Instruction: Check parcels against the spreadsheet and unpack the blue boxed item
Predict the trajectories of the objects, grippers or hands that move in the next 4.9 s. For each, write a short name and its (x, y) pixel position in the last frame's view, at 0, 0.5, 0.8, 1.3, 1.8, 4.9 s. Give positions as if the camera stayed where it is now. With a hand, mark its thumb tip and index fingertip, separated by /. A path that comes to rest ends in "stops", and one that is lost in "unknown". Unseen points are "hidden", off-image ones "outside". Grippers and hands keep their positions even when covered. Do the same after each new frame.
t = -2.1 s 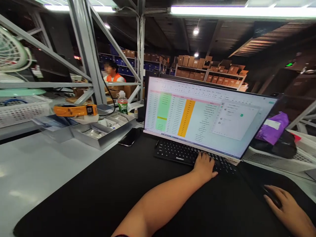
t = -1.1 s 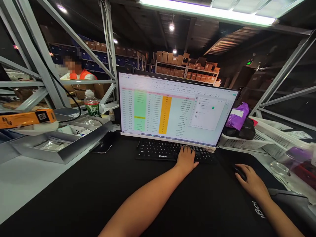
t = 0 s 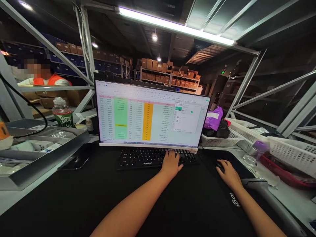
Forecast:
left hand: (182, 164)/(177, 153) (182, 164)/(177, 153) (182, 164)/(177, 153) (183, 165)/(177, 155) (172, 172)/(167, 158) (131, 166)/(132, 159)

